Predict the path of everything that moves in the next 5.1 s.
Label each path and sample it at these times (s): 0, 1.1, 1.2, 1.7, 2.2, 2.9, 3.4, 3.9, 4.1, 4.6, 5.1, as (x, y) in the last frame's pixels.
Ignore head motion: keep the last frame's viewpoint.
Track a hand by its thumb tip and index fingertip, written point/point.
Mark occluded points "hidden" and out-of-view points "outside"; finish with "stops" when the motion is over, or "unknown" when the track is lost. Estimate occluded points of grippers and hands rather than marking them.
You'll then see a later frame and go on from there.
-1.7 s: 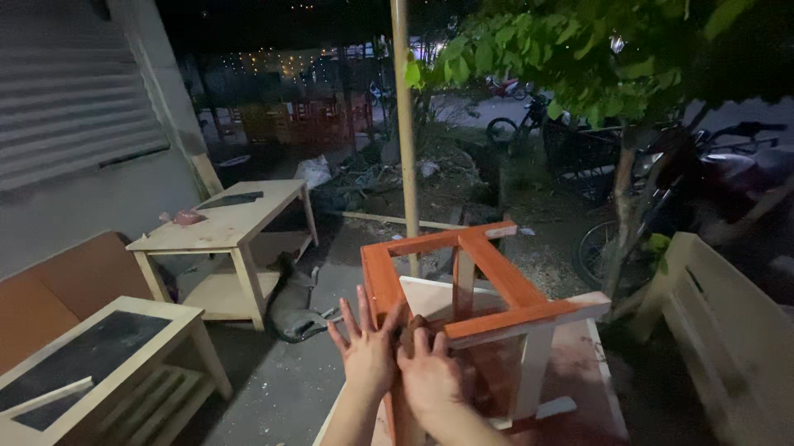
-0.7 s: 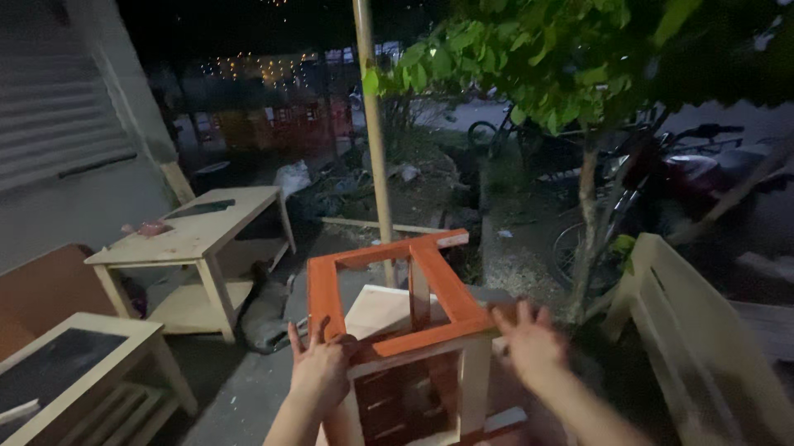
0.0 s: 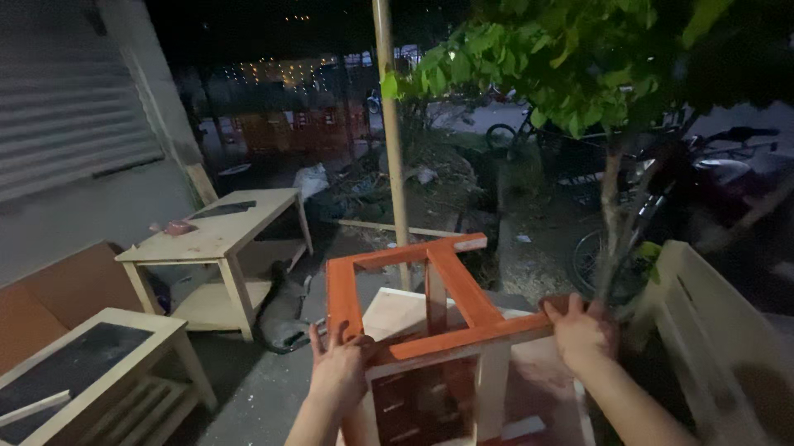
brown rag: (561, 307) (551, 311) (552, 307) (548, 311) (447, 337) (498, 320) (383, 346) (549, 308) (482, 321) (364, 345) (553, 300)
left hand: (354, 379)/(373, 348) (351, 379)/(371, 346) (352, 374)/(374, 347) (352, 386)/(374, 350) (352, 388)/(374, 351) (361, 390)/(336, 300) (357, 377)/(316, 309) (371, 378)/(311, 306) (367, 378)/(301, 312) (355, 364)/(307, 313) (369, 375)/(310, 307)
right hand: (570, 330)/(547, 302) (547, 328)/(552, 297) (550, 324)/(551, 299) (556, 340)/(536, 307) (456, 369)/(442, 339) (501, 346)/(494, 311) (398, 378)/(374, 350) (552, 352)/(546, 303) (476, 345)/(472, 314) (379, 380)/(360, 353) (558, 334)/(541, 301)

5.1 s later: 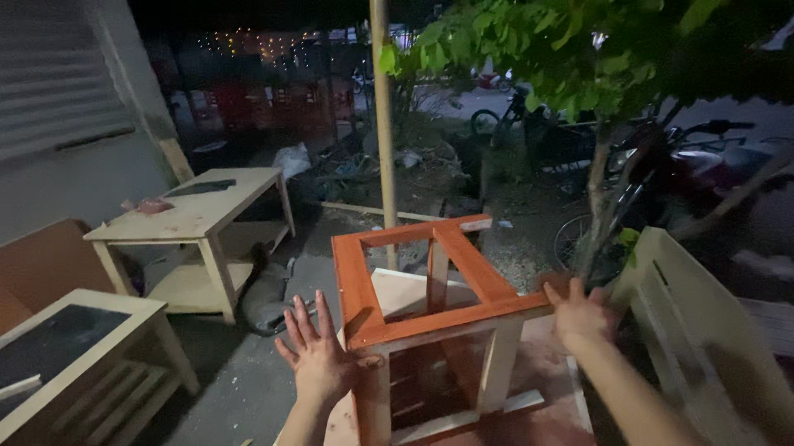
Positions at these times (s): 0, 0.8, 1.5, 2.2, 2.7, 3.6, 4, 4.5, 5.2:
small orange-stained wooden table: (428, 325) (421, 332) (435, 317) (396, 318) (405, 317) (410, 316) (409, 317) (409, 317) (413, 300)
brown rag: (558, 286) (450, 325) (577, 327) (522, 382) (456, 341) (526, 382) (529, 397) (533, 375) (442, 363)
left hand: (378, 361)/(316, 291) (375, 372)/(325, 298) (387, 369)/(352, 331) (377, 342)/(333, 305) (380, 330)/(374, 314) (357, 332)/(337, 324) (515, 354)/(489, 298) (512, 306)/(502, 288) (331, 300)/(338, 310)
right hand: (563, 319)/(546, 287) (458, 356)/(434, 321) (564, 299)/(565, 272) (516, 377)/(497, 341) (465, 320)/(458, 319) (514, 323)/(510, 320) (509, 303)/(495, 304) (536, 412)/(519, 387) (457, 317)/(432, 324)

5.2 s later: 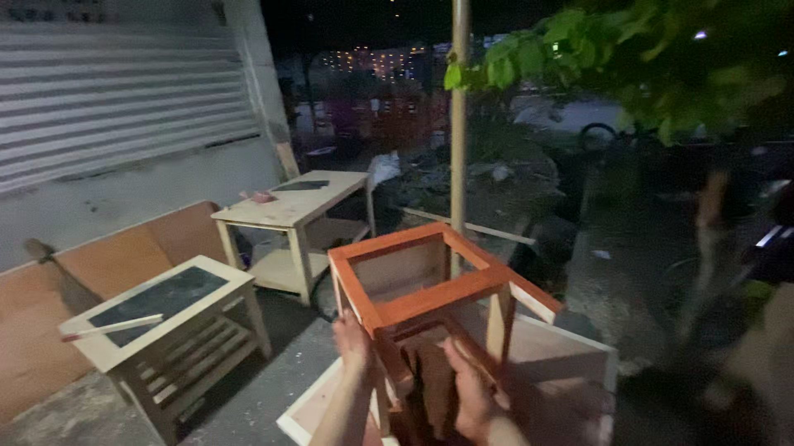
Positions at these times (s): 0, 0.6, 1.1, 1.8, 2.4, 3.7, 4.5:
small orange-stained wooden table: (424, 316) (417, 317) (419, 321) (422, 324) (420, 316) (403, 316) (414, 318)
brown rag: (434, 384) (423, 403) (431, 402) (419, 402) (422, 343) (397, 341) (382, 334)
left hand: (344, 301)/(354, 312) (347, 317)/(373, 307) (353, 322)/(374, 314) (355, 321)/(369, 314) (370, 342)/(351, 311) (327, 292)/(351, 296) (331, 297)/(354, 297)
right hand: (458, 342)/(434, 343) (423, 372)/(428, 354) (448, 358)/(427, 361) (438, 346)/(432, 343) (413, 334)/(415, 330) (428, 356)/(443, 357) (363, 334)/(374, 339)

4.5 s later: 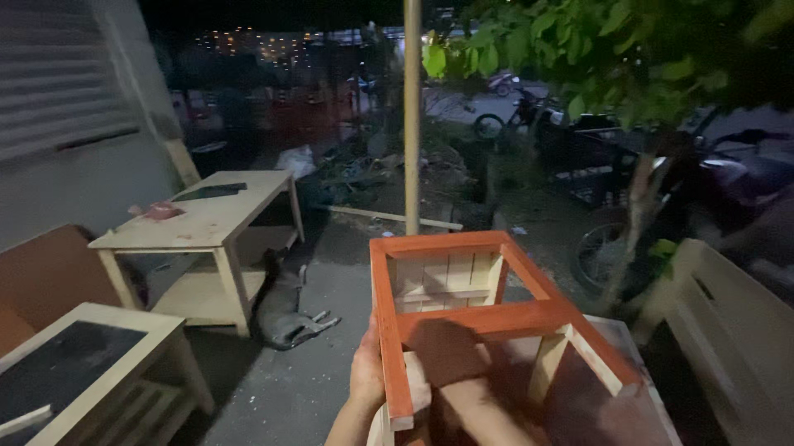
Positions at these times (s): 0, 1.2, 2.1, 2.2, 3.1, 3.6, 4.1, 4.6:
small orange-stained wooden table: (471, 325) (469, 333) (466, 327) (464, 327) (469, 332) (462, 339) (452, 340) (445, 339)
brown rag: (447, 351) (564, 385) (506, 336) (479, 327) (465, 337) (405, 366) (420, 430) (480, 443)
left hand: (368, 321)/(389, 315) (410, 335)/(392, 289) (398, 308)/(404, 299) (414, 326)/(397, 286) (402, 319)/(396, 289) (380, 309)/(389, 296) (361, 323)/(382, 328) (469, 428)/(474, 402)
right hand: (425, 356)/(436, 358) (505, 352)/(507, 360) (457, 366)/(463, 337) (444, 368)/(448, 336) (415, 355)/(428, 327) (386, 402)/(403, 359) outside (508, 443)/(500, 403)

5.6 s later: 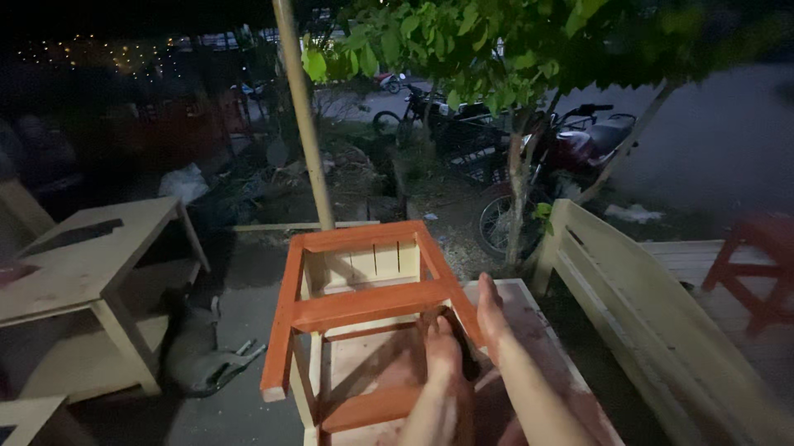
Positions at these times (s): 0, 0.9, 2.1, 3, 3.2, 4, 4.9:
brown rag: (457, 353) (460, 345) (457, 366) (435, 353) (430, 375) (450, 348) (451, 351)
left hand: (441, 309)/(439, 308) (471, 331)/(439, 311) (453, 285)/(459, 301) (414, 309)/(425, 313) (407, 329)/(413, 331) (445, 296)/(447, 297) (438, 304)/(442, 307)
right hand: (484, 270)/(482, 270) (473, 273)/(467, 277) (468, 273)/(465, 274) (472, 285)/(472, 280) (471, 284)/(471, 282) (464, 273)/(461, 272) (460, 272)/(455, 272)

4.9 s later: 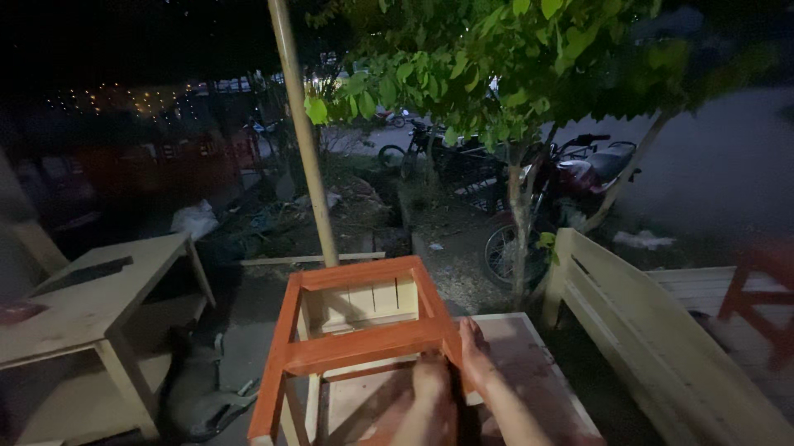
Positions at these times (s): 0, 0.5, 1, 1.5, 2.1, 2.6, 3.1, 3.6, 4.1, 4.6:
brown rag: (452, 390) (443, 367) (438, 409) (435, 362) (452, 398) (437, 368) (436, 364) (444, 387) outside (406, 396)
left hand: (437, 340)/(441, 344) (453, 349)/(451, 360) (421, 356)/(421, 371) (446, 329)/(457, 337) (470, 380)/(466, 365) (454, 341)/(441, 331) (461, 344)/(463, 340) (379, 371)/(388, 368) (286, 336)/(305, 316) (370, 324)/(369, 320)
right hand: (458, 308)/(454, 307) (463, 306)/(454, 309) (470, 316)/(472, 318) (471, 312)/(470, 315) (478, 298)/(472, 296) (480, 312)/(479, 319) (478, 308)/(464, 322) (478, 316)/(480, 321) (472, 314)/(476, 318) (465, 308)/(465, 309)

